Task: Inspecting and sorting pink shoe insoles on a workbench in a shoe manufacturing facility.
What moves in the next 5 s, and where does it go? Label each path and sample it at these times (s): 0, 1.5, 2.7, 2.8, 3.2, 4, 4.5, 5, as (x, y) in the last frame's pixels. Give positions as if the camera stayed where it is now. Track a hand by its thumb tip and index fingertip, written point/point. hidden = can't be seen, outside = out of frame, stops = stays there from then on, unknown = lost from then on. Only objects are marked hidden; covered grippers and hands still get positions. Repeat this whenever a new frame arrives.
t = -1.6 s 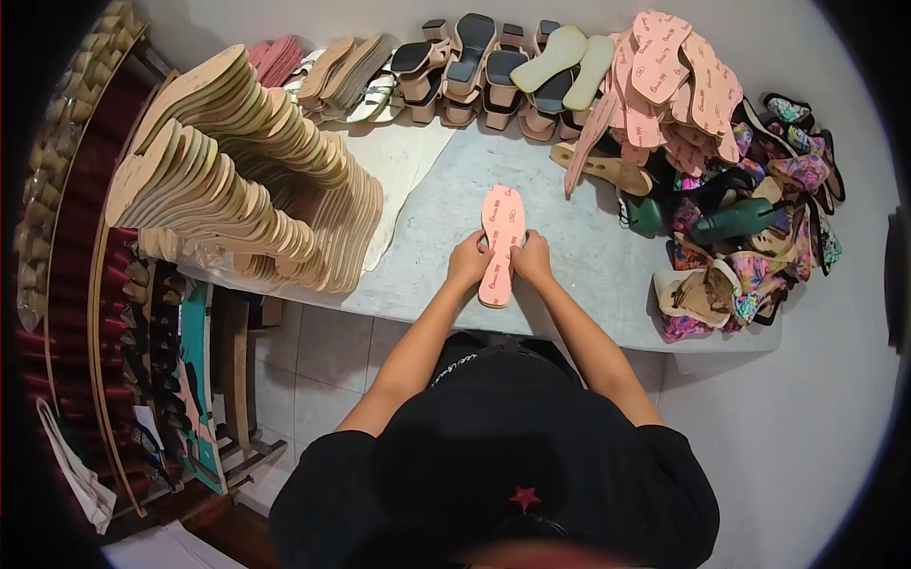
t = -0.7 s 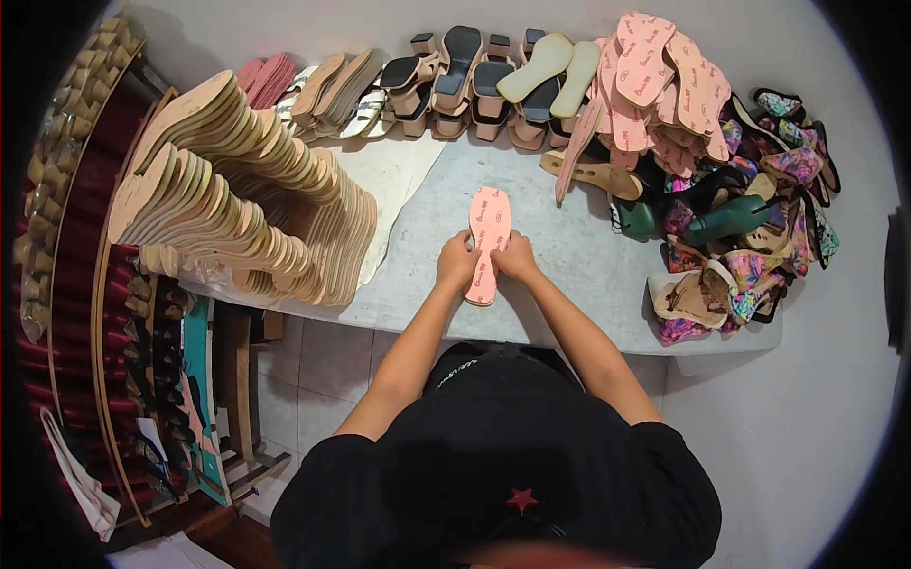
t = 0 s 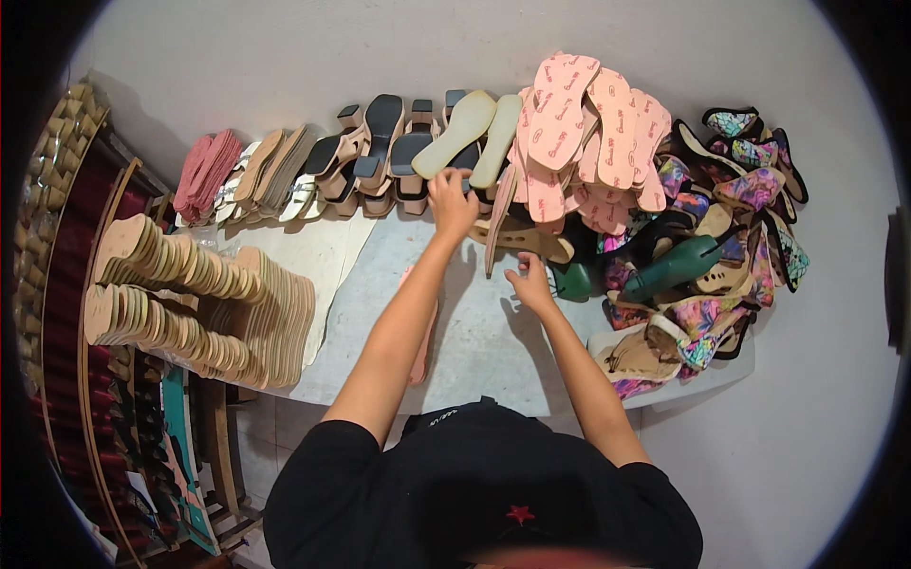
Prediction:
pink printed insole: (423, 330) (447, 303) (416, 319) (416, 319) (416, 319) (417, 323) (418, 323) (421, 329)
pink insole with cream underside: (454, 135) (377, 255) (392, 313) (383, 320) (381, 321) hidden hidden hidden
pink insole with cream underside: (495, 141) (350, 253) (313, 307) (311, 313) (334, 324) (371, 321) (377, 322) (380, 313)
left hand: (471, 194)/(467, 175) (364, 279)/(368, 283) (346, 331)/(337, 322) (349, 337)/(325, 320) (349, 340)/(336, 322) (390, 347)/(362, 321) (399, 321)/(366, 285) (399, 312)/(369, 279)
right hand: (505, 272)/(521, 256) (452, 317)/(455, 307) (399, 319)/(407, 322) (392, 325)/(403, 325) (388, 330)/(406, 308) (427, 320)/(448, 299) (421, 315)/(443, 288) (401, 270)/(405, 255)

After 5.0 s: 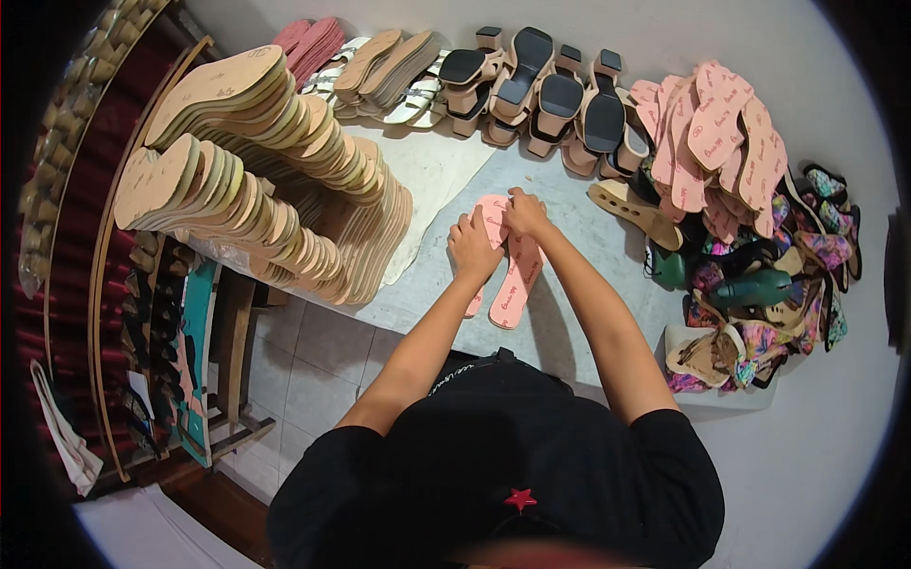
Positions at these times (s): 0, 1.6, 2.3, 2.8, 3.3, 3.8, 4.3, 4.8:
pink insole with cream underside: (481, 245) (462, 250) (444, 249) (438, 253) (432, 256) stops
left hand: (497, 249)/(476, 207) (464, 291)/(446, 246) (446, 288)/(426, 247) (441, 289)/(421, 249) (435, 289)/(413, 252) (436, 290)/(414, 253) (471, 292)/(443, 255) (517, 325)/(509, 278)
right hand: (507, 206)/(511, 192) (481, 212)/(489, 194) (461, 211)/(473, 191) (457, 215)/(469, 193) (455, 213)/(467, 194) (456, 214)/(470, 196) (526, 197)/(539, 182) (536, 221)/(543, 209)

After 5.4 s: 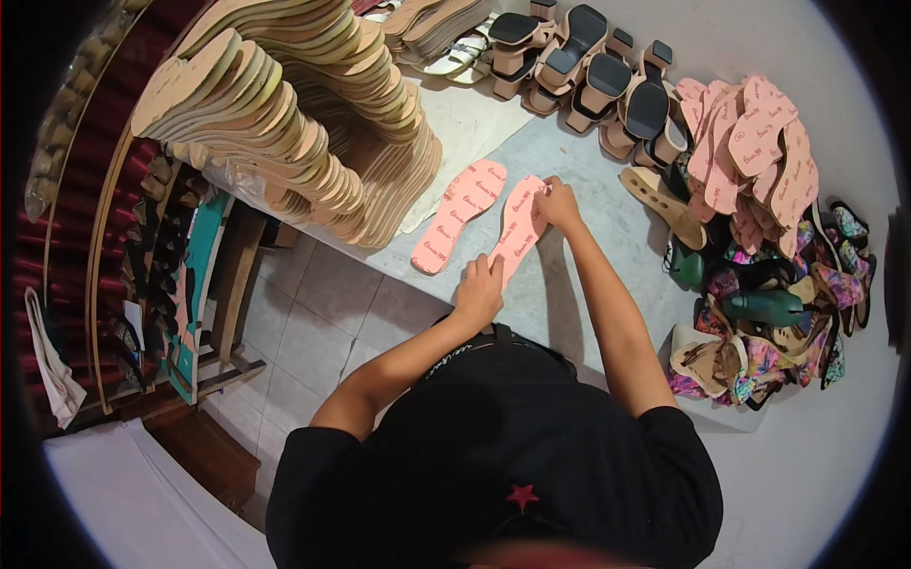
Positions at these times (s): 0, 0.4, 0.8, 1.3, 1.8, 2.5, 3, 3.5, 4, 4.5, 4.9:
pink printed insole: (518, 232) (516, 233) (520, 233) (517, 238) (516, 243) (519, 238) (526, 247) (520, 241) (514, 256) stops
pink printed insole: hidden hidden hidden hidden hidden hidden hidden (732, 118) (577, 141) (465, 206) (463, 213)
pink printed insole: (760, 125) (760, 125) (760, 125) (760, 125) (760, 125) (760, 125) (756, 125) (760, 120) (606, 183) (556, 225) (538, 232)
left hand: (494, 295)/(498, 258) (496, 297)/(499, 257) (501, 297)/(504, 258) (484, 250)/(466, 207) (458, 242)/(441, 202) (473, 243)/(449, 200) (561, 235)/(560, 190) (548, 233)/(548, 198) (570, 187)/(580, 188) (460, 221)/(446, 195) (464, 238)/(441, 216)
right hand: (539, 195)/(546, 182) (538, 197)/(545, 184) (540, 198)/(548, 184) (530, 201)/(550, 187) (510, 212)/(546, 184) (536, 193)/(578, 174) (724, 129)/(776, 138) (735, 142)/(784, 137) (571, 252)/(633, 211) (571, 286)/(602, 236) (601, 224)/(570, 198)

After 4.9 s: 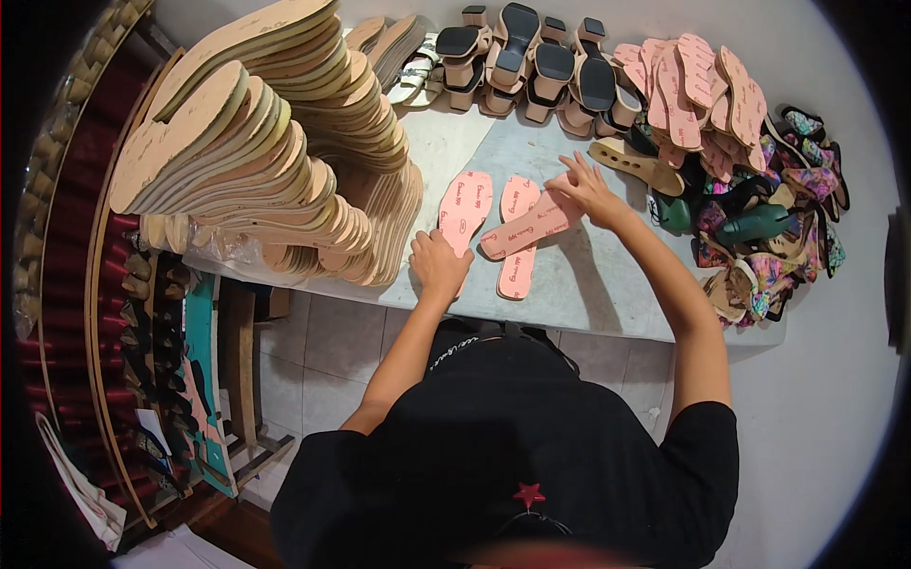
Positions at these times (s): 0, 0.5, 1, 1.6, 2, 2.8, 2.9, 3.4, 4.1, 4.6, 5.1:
pink printed insole: (532, 225) (521, 241) (516, 239) (518, 235) (520, 235) (523, 234) (522, 234) (544, 232) (575, 240) (575, 240) hidden
pink printed insole: (696, 70) (696, 70) (696, 70) (696, 70) (696, 70) (696, 70) (696, 70) (696, 70) (699, 72) (655, 56) (469, 208)
peach-pink printed insole: (743, 94) (743, 94) (743, 94) (743, 94) (743, 94) (743, 94) (743, 94) (743, 94) (747, 98) (698, 140) (527, 223)
left hand: (465, 252)/(437, 237) (472, 259)/(439, 233) (464, 260)/(438, 234) (467, 258)/(437, 234) (468, 257)/(436, 225) (507, 257)/(501, 238) (508, 258)/(501, 238) (553, 226)/(548, 197) (680, 93)/(673, 104) (607, 103)/(604, 102) (445, 257)/(443, 252)
right hand: (587, 200)/(553, 184) (528, 211)/(510, 211) (518, 224)/(545, 186) (510, 239)/(549, 199) (511, 240)/(545, 199) (521, 242)/(545, 227) (520, 241)/(541, 229) (679, 142)/(706, 139) (728, 121)/(762, 117) (658, 180)/(667, 173) (506, 264)/(540, 248)

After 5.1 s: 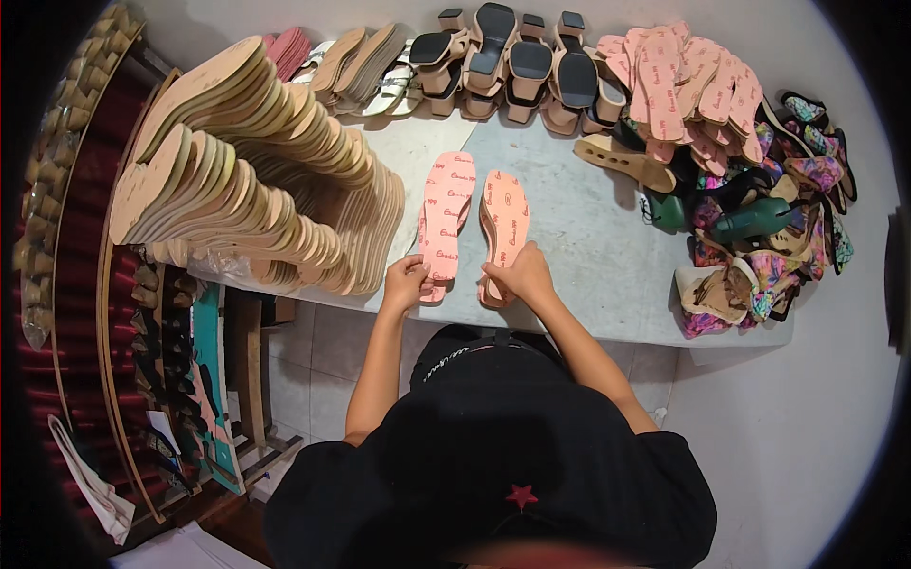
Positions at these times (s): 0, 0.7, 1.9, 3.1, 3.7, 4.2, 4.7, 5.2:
pink printed insole: (446, 215) (439, 235) stops
peach-pink printed insole: (505, 228) (500, 238) (507, 253) stops
small bunch of pink insoles: (660, 83) (660, 83) (660, 83) (643, 85) (621, 91) (607, 82) (529, 134) (494, 227)
pink printed insole: hidden hidden (697, 76) (697, 76) (694, 78) (683, 79) (655, 118) (614, 176)
left hand: (428, 263)/(428, 258) (426, 280)/(411, 270) (465, 241)/(442, 211) (625, 105)/(624, 104) (618, 109)/(623, 111) (605, 105)/(598, 92) (521, 186)/(510, 154) (463, 283)/(468, 244)
right hand: (488, 269)/(525, 252) (487, 280)/(527, 260) (543, 211)/(581, 195) (658, 134)/(663, 135) (677, 112)/(694, 121) (671, 115)/(675, 121) (639, 175)/(646, 165) (588, 212)/(576, 184)

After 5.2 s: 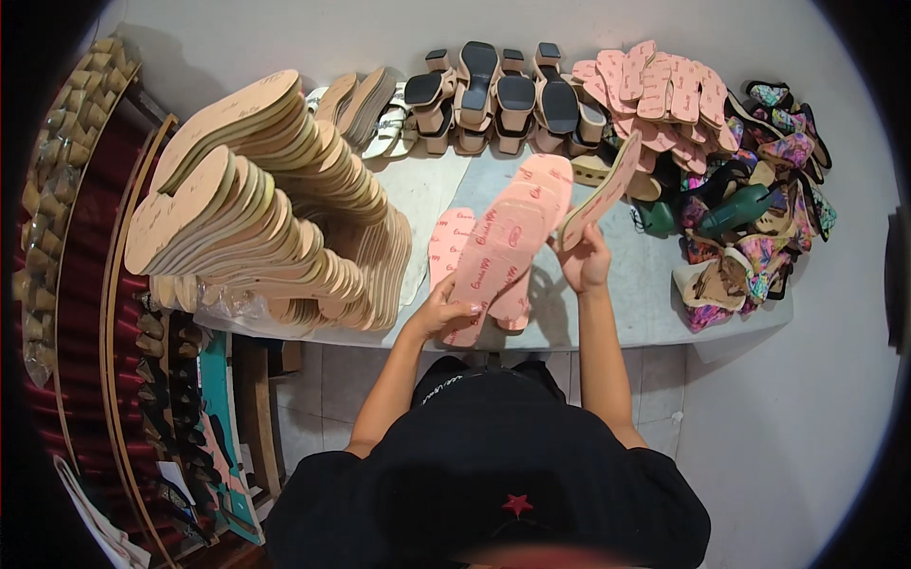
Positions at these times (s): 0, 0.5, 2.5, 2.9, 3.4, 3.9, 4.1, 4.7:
small bunch of pink insoles: (504, 249) (498, 271) (432, 269) (458, 274) (475, 271) (467, 270) (451, 266) (440, 269)
pink printed insole: (605, 189) (592, 205) (458, 280) (479, 270) (494, 262) (487, 264) (469, 255) (449, 262)
left hand: (478, 307)/(478, 271) (486, 318)/(485, 284) (428, 280)/(462, 274) (454, 286)/(482, 281) (468, 294)/(486, 280) (456, 287)/(472, 269) (457, 293)/(463, 270) (453, 289)/(436, 258)
right hand: (586, 225)/(572, 202) (579, 224)/(565, 211) (452, 328)/(478, 282) (461, 320)/(487, 282) (471, 305)/(497, 277) (460, 306)/(495, 276) (455, 285)/(480, 279) (453, 267)/(467, 267)

